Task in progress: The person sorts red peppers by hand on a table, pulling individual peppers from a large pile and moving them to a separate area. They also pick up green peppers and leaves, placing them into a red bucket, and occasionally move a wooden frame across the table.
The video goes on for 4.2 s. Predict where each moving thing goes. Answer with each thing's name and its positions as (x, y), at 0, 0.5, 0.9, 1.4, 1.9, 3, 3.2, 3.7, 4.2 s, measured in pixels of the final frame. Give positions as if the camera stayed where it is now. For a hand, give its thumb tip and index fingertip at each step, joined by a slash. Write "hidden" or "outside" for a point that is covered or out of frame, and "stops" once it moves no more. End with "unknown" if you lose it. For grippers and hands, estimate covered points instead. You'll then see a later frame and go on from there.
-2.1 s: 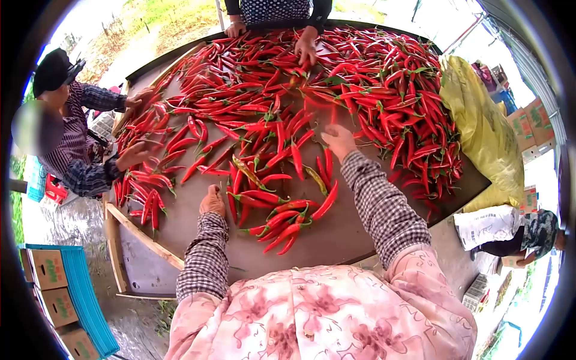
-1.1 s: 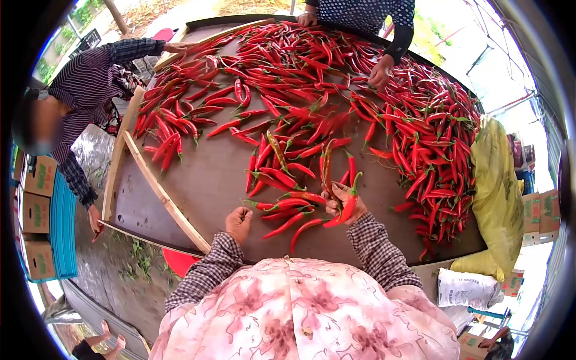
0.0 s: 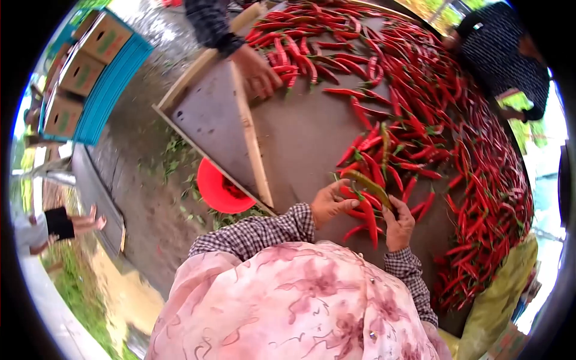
yellow-green pepper: (369, 186) (344, 200) (236, 188) (208, 193) hidden hidden hidden hidden hidden
brownish-green pepper: (385, 146) (385, 146) (385, 146) (385, 146) (385, 146) (385, 146) (385, 146) (377, 145) (387, 164)
bunch of red peppers: (358, 202) (358, 202) (358, 202) (358, 202) (358, 202) (356, 190) (351, 177) (335, 145) (336, 129)
left hand: (355, 197)/(351, 182) (319, 194)/(320, 201) (218, 212)/(228, 223) (204, 216)/(213, 218) (218, 219)/(221, 224) (366, 229)/(384, 223) (351, 207)/(367, 203) (335, 169)/(352, 154) (351, 159)/(360, 137)
right hand: (385, 207)/(389, 197) (361, 208)/(367, 203) (367, 195)/(376, 184) (365, 201)/(369, 194) (365, 208)/(370, 200) (416, 235)/(427, 231) (400, 198)/(409, 189) (390, 167)/(396, 163) (395, 185)/(404, 183)

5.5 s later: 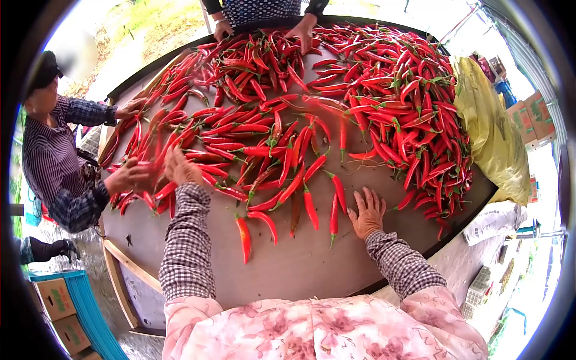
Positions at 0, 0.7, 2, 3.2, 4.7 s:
green pepper leaves: hidden hidden (187, 243) (230, 173) hidden
left hand: (191, 160)/(185, 144) (245, 190)/(243, 182) (174, 226)/(179, 218) (219, 156)/(228, 172) (242, 208)/(249, 193)
right hand: (350, 211)/(357, 193) (350, 211)/(357, 192) (351, 211)/(357, 191) (350, 211)/(358, 192) (367, 178)/(373, 167)

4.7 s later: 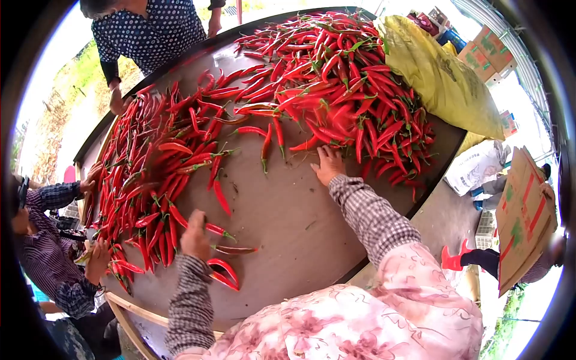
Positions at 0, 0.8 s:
left hand: (202, 229)/(203, 213) (268, 253)/(274, 256)

